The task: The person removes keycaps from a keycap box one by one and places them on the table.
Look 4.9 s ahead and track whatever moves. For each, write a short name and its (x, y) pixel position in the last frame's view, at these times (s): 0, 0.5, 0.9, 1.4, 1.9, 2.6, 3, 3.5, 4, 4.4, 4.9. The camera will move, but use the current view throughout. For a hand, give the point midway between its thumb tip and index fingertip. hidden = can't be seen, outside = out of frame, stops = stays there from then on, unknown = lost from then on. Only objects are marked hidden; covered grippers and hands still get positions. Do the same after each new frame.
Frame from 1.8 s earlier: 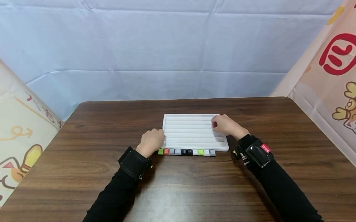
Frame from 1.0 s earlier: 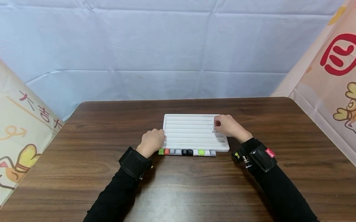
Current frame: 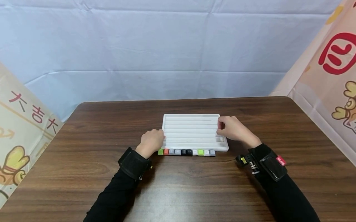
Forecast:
white keycap: (219, 132) (220, 134) (218, 136) (217, 137) (217, 137) (216, 139) (216, 138) (216, 137) (216, 143) (217, 146) (218, 150)
right hand: (224, 130) (226, 134) (224, 136) (222, 137) (222, 137) (220, 139) (219, 139) (220, 138) (220, 144) (221, 147) (222, 151)

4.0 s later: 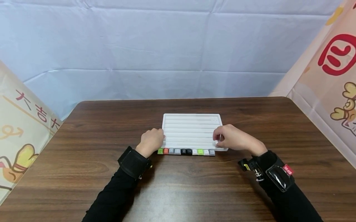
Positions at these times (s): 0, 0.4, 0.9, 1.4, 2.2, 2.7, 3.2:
white keycap: (216, 142) (216, 146) (217, 149) (217, 152) stops
right hand: (220, 144) (220, 147) (222, 151) (222, 153) stops

